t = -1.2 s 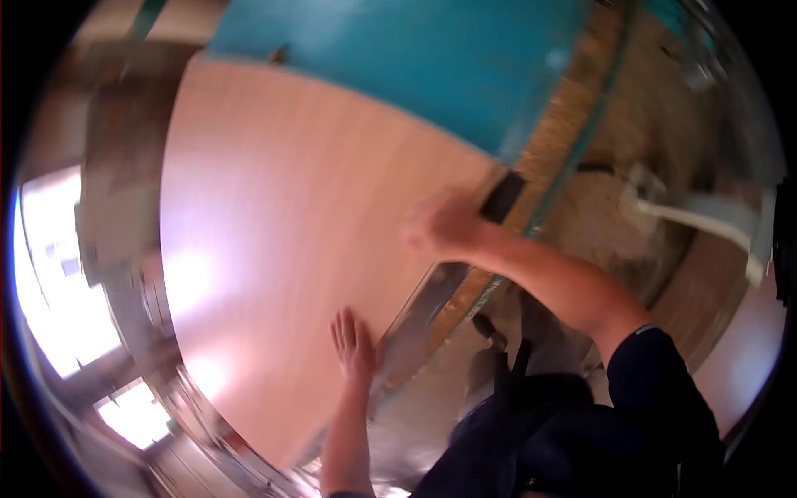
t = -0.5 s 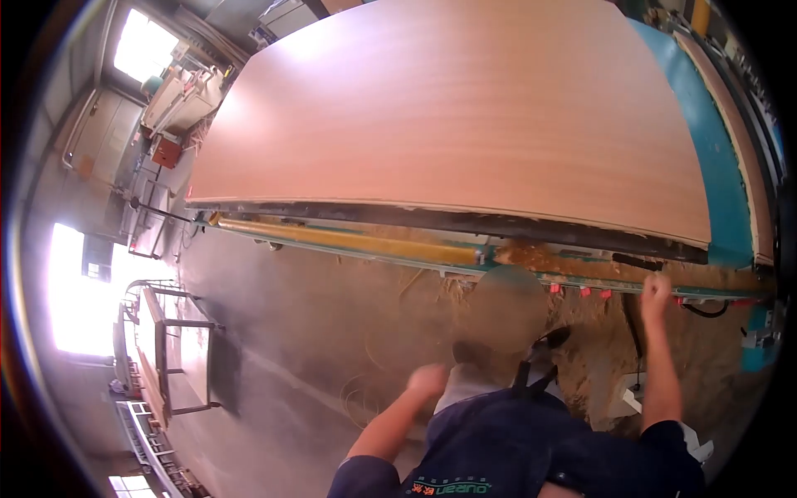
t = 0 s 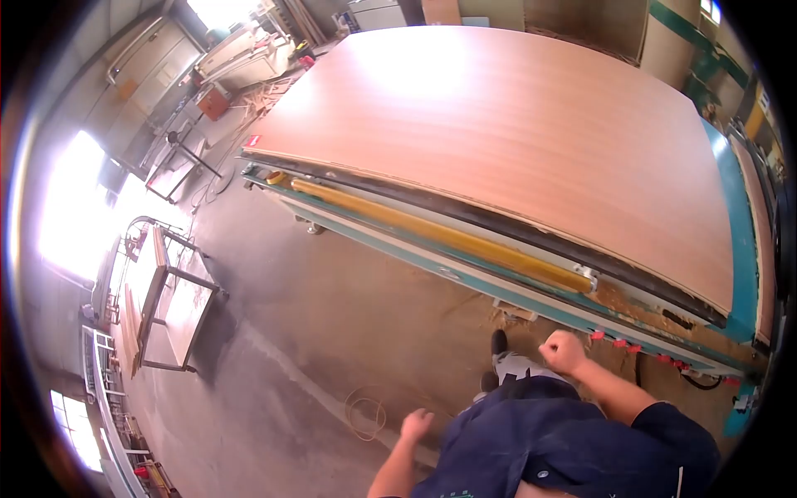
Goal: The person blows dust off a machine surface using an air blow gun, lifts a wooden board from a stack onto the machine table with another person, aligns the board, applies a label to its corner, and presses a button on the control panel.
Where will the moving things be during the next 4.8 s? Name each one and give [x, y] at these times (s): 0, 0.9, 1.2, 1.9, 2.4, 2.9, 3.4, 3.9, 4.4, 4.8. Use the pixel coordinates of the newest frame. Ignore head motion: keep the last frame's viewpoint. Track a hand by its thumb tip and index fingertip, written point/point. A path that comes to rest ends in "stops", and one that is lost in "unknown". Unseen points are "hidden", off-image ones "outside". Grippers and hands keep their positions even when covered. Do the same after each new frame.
large wooden board with a red corner label: [498, 118] [498, 118] [498, 118] [442, 141] [439, 133] [507, 146] [535, 139] [563, 130] stops
left hand: [432, 414]/[425, 413] [329, 274]/[326, 271] [297, 202]/[296, 193] unknown
right hand: [543, 348]/[549, 351] [417, 162]/[419, 154] [420, 159]/[424, 147] [409, 152]/[412, 140] [414, 159]/[416, 149] [414, 155]/[421, 145] [414, 157]/[422, 148] [387, 205]/[398, 190] [343, 367]/[346, 377] [335, 350]/[347, 355]

